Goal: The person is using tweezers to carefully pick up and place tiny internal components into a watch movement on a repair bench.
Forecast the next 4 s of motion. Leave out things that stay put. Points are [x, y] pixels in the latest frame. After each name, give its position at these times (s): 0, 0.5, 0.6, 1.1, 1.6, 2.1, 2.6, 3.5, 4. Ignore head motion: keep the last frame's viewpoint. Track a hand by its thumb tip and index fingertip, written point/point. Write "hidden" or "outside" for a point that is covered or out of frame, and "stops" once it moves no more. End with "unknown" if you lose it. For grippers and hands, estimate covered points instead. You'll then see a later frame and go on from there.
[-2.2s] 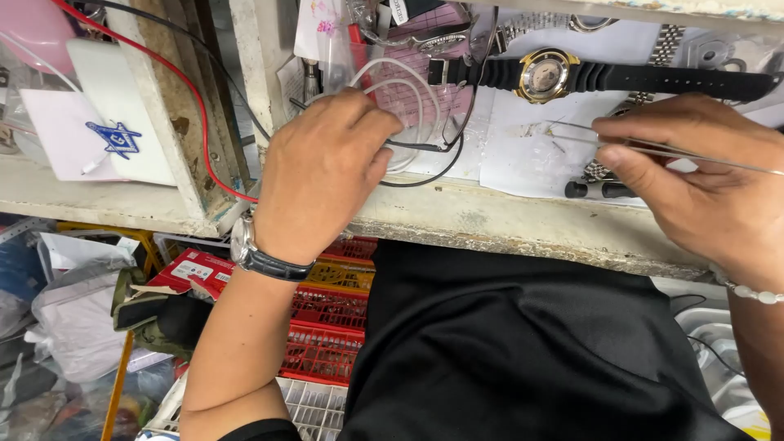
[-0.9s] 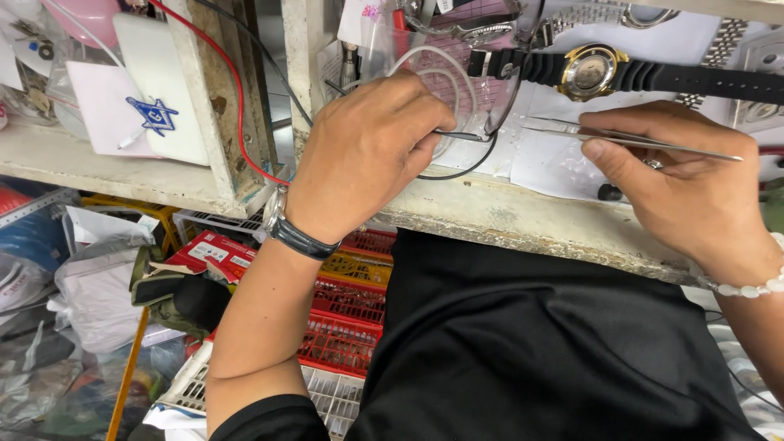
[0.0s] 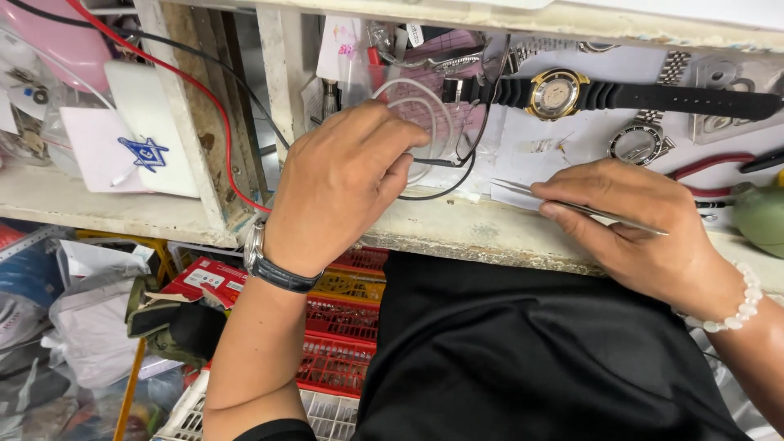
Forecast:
steel tweezers: [582, 208] [674, 160] [684, 162] outside [687, 152] outside outside [674, 208] outside
steel watch case with metal bracelet: [637, 143] [637, 143] [637, 143] [637, 143] [667, 120] [706, 106] stops
black and silver screwdriver: [606, 203] [606, 203] [606, 203] [606, 203] [606, 203] [606, 203] [606, 203] [664, 170] [691, 170]
red-handled pliers: [701, 175] [701, 175] [701, 175] [701, 175] [701, 175] [701, 175] [701, 175] [720, 157] [721, 155]
left hand: [392, 149]/[413, 140] [381, 142]/[390, 153] [384, 142]/[391, 152] [509, 170]/[507, 149] [518, 187]/[525, 159] [580, 129]/[611, 96] [704, 167]/[725, 114] [551, 115]/[583, 111] [554, 132]/[599, 125]
right hand: [548, 212]/[539, 190] [629, 154]/[634, 141] [628, 155]/[627, 142] outside [707, 136]/[684, 117] outside outside/[756, 132] [690, 188]/[710, 160] outside

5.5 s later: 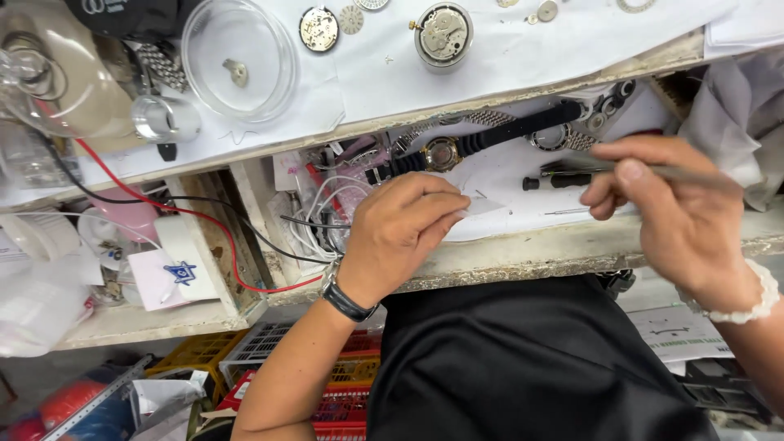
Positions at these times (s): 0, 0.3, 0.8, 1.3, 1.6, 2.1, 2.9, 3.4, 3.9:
steel tweezers: [649, 170] [532, 213] [556, 226] [557, 221] [554, 221] [554, 220] [557, 234] [620, 262] [578, 244]
left hand: [461, 209]/[463, 202] [465, 236]/[475, 226] outside outside outside outside outside [506, 288]/[467, 207] [481, 246]/[447, 247]
right hand: [622, 164]/[597, 149] [504, 226]/[493, 197] [535, 238]/[527, 206] [533, 239]/[527, 210] [533, 239]/[527, 210] [533, 238]/[527, 210] [538, 238]/[527, 210] [569, 266]/[558, 236] [523, 266]/[528, 258]

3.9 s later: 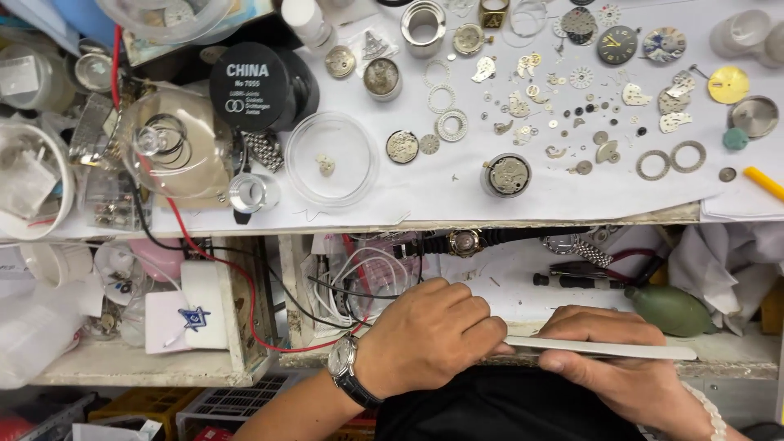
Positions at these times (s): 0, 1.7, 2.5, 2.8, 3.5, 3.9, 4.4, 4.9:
steel tweezers: [594, 348] [744, 308] [684, 255] [672, 263] [647, 263] [654, 261] [712, 264] [715, 262]
left hand: [515, 340]/[480, 334] [595, 319]/[557, 257] [540, 177]/[496, 112] [550, 185]/[493, 100] [558, 189]/[480, 121] [550, 177]/[485, 118] [558, 192]/[488, 107] [559, 190]/[489, 105]
right hand: [545, 360]/[547, 353] outside/[729, 282] [654, 235]/[678, 220] [637, 232]/[651, 227] [619, 235]/[618, 233] [623, 231]/[632, 232] [668, 237]/[699, 216] [665, 231]/[678, 209]

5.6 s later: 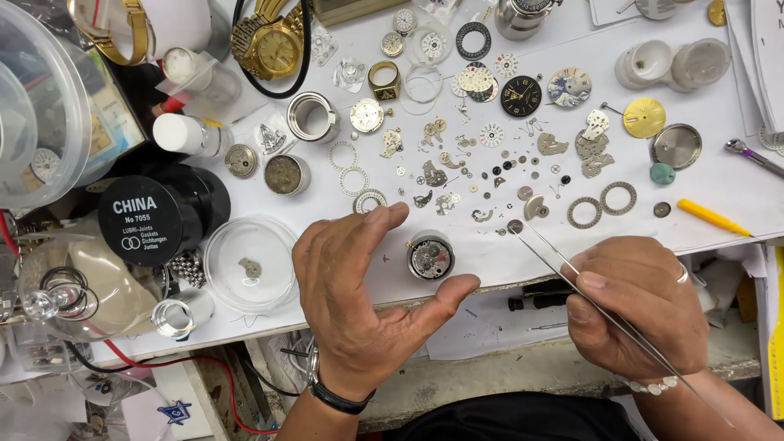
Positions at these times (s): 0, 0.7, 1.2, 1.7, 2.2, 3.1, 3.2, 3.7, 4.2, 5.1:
steel tweezers: [622, 323] [620, 320] [603, 311] [609, 311] [612, 309] [654, 295] [673, 270] [630, 219] [625, 264] [560, 238]
left hand: [476, 271]/[380, 223] [477, 270]/[382, 222] [476, 270]/[383, 222] [478, 272]/[385, 223] [478, 271]/[385, 224] [476, 269]/[389, 223] [477, 271]/[391, 225] [476, 272]/[380, 226] [474, 276]/[364, 229] [469, 283]/[367, 231]
right hand: [582, 296]/[589, 280] [574, 278]/[577, 271] [565, 270]/[567, 269] [566, 266]/[572, 264] [567, 264]/[572, 264] [604, 247]/[612, 242] [607, 211]/[615, 212] [569, 173]/[573, 167] [575, 224]/[575, 200] [518, 194]/[522, 191]

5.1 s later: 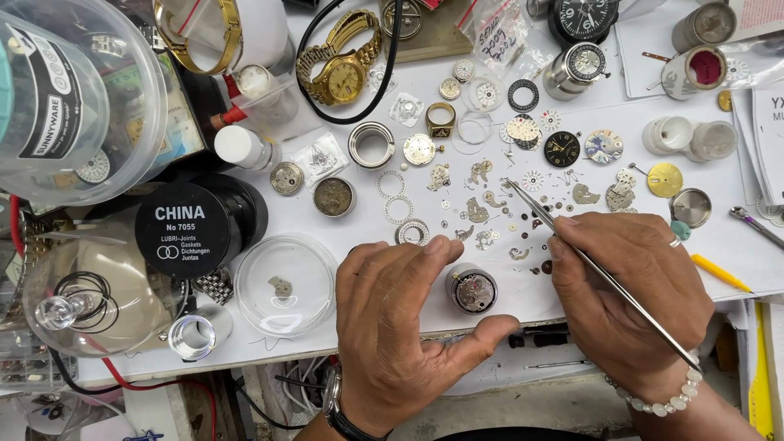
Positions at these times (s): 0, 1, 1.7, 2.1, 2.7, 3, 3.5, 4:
steel tweezers: [603, 274] [648, 290] [646, 290] [644, 287] [646, 294] [644, 288] [640, 286] [715, 309]
left hand: [520, 312]/[437, 253] [523, 321]/[442, 252] [526, 324]/[443, 252] [525, 325]/[439, 253] [524, 328]/[434, 253] [522, 327]/[435, 254] [523, 324]/[441, 251] [522, 312]/[448, 248]
right hand: [561, 231]/[568, 228] [608, 250]/[620, 236] [606, 251]/[621, 236] [607, 250]/[614, 232] [605, 253]/[613, 236] [607, 251]/[617, 233] [606, 252]/[615, 235] [678, 271]/[695, 266]

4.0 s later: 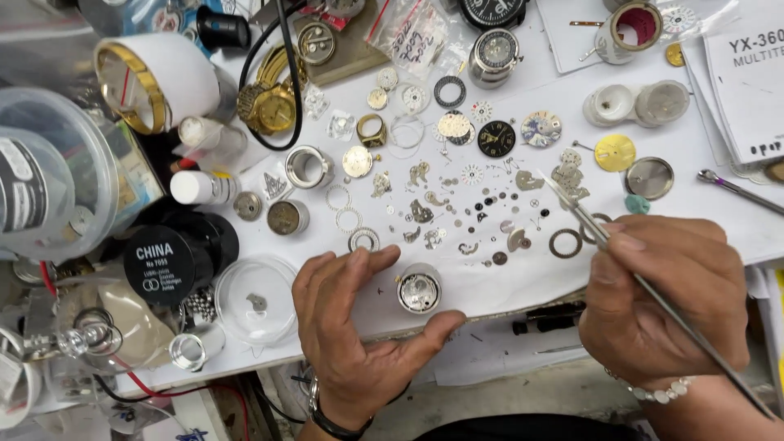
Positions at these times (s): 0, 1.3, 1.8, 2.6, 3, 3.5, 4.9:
steel tweezers: [652, 294] [588, 342] [548, 335] [498, 321] [498, 314] [516, 327] [532, 254]
left hand: [461, 312]/[359, 263] [446, 333]/[307, 274] [440, 363]/[294, 284] [423, 388]/[279, 291] [426, 378]/[280, 287] [435, 383]/[283, 288] [430, 381]/[290, 286]
right hand: [613, 256]/[631, 249] [544, 305]/[562, 305] [508, 300]/[520, 293] [477, 305]/[465, 288] [481, 296]/[468, 291] [495, 307]/[489, 298] [507, 225]/[503, 224]

